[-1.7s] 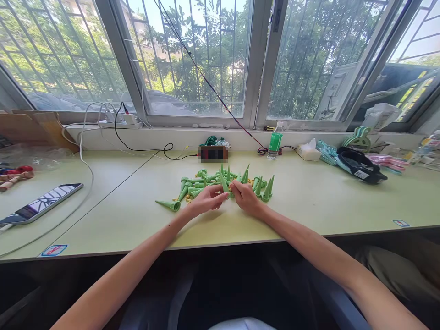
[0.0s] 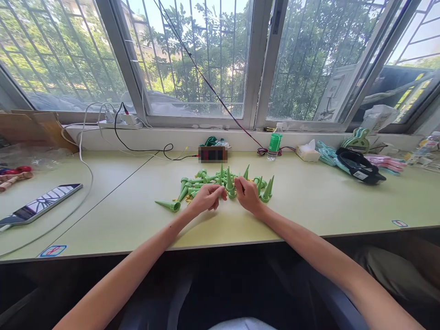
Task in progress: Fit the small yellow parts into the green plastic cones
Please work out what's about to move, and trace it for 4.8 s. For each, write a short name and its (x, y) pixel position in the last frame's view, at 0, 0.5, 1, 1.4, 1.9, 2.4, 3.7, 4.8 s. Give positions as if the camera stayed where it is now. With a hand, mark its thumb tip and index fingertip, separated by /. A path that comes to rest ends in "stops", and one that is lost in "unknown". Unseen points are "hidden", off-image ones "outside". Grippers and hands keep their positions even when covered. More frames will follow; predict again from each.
green plastic cone: (229, 182) (226, 190) (227, 193) (229, 197) (229, 195) (228, 194) (226, 191) (229, 180)
left hand: (227, 187)/(226, 199) (224, 186)/(228, 209) (226, 187)/(225, 202) (231, 194)/(226, 194) (230, 193)/(222, 197) (220, 181)/(228, 213) (225, 187)/(225, 197) (223, 181)/(222, 207)

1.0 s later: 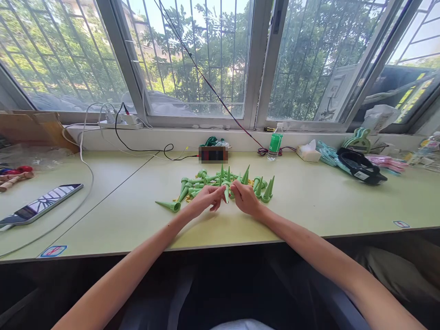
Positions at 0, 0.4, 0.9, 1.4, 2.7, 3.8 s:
green plastic cone: (227, 193) (229, 197) (229, 195) (228, 194) (226, 191) (229, 181)
left hand: (226, 187)/(225, 202) (231, 194)/(227, 194) (230, 193)/(222, 197) (220, 181)/(228, 213) (225, 187)/(225, 197) (223, 181)/(222, 207)

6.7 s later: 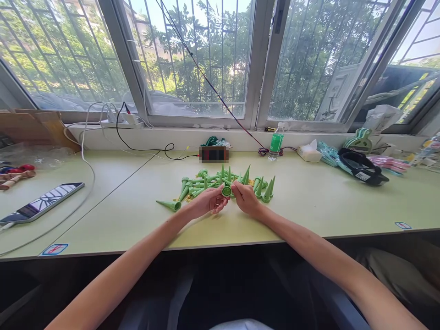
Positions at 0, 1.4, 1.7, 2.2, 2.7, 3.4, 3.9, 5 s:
green plastic cone: (226, 191) (227, 181) (226, 182) (226, 183) (227, 181) (224, 181) (226, 182) (226, 196)
left hand: (224, 185)/(226, 200) (228, 189)/(230, 189) (228, 190)/(230, 195) (227, 192)/(226, 199) (227, 191)/(226, 197) (227, 187)/(224, 192) (228, 189)/(226, 193) (230, 199)/(222, 201)
right hand: (232, 187)/(237, 195) (226, 190)/(231, 196) (225, 193)/(230, 198) (225, 195)/(231, 201) (224, 194)/(231, 200) (225, 193)/(232, 198) (223, 196)/(231, 200) (233, 184)/(240, 193)

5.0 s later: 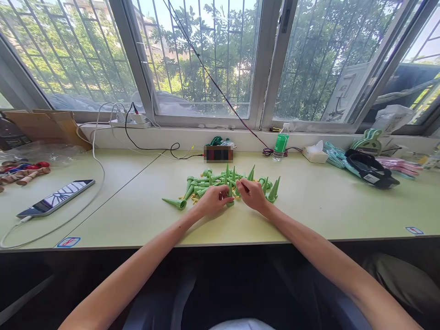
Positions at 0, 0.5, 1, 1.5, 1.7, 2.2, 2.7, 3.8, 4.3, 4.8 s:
tiny yellow plastic part: hidden hidden hidden hidden (220, 184) (228, 185) hidden (231, 187) (231, 188) hidden
left hand: (235, 199)/(226, 200) (224, 186)/(223, 189) (219, 193)/(220, 193) (219, 193)/(220, 195) (222, 185)/(222, 185) (227, 188)/(227, 187) (230, 192)/(233, 190) (230, 190)/(231, 190) (229, 189)/(231, 190) (227, 185)/(225, 187)
right hand: (237, 183)/(244, 193) (237, 183)/(245, 193) (237, 183)/(244, 193) (236, 184)/(243, 194) (236, 184)/(243, 193) (235, 185)/(236, 190) (232, 188)/(233, 190) (234, 188)/(235, 191) stops

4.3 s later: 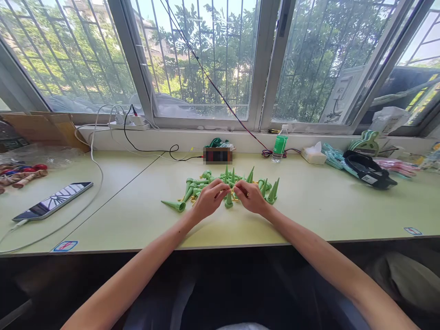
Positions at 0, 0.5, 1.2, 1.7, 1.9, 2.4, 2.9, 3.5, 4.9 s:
green plastic cone: (228, 200) (228, 200) (228, 194) (228, 193) (228, 193) (228, 192) (226, 184) (222, 181) (227, 186)
left hand: (229, 191)/(230, 191) (227, 186)/(224, 189) (233, 198)/(228, 197) (232, 199)/(224, 203) (232, 199)/(224, 204) (231, 199)/(224, 202) (227, 189)/(222, 195) (225, 186)/(219, 192) (231, 191)/(229, 193)

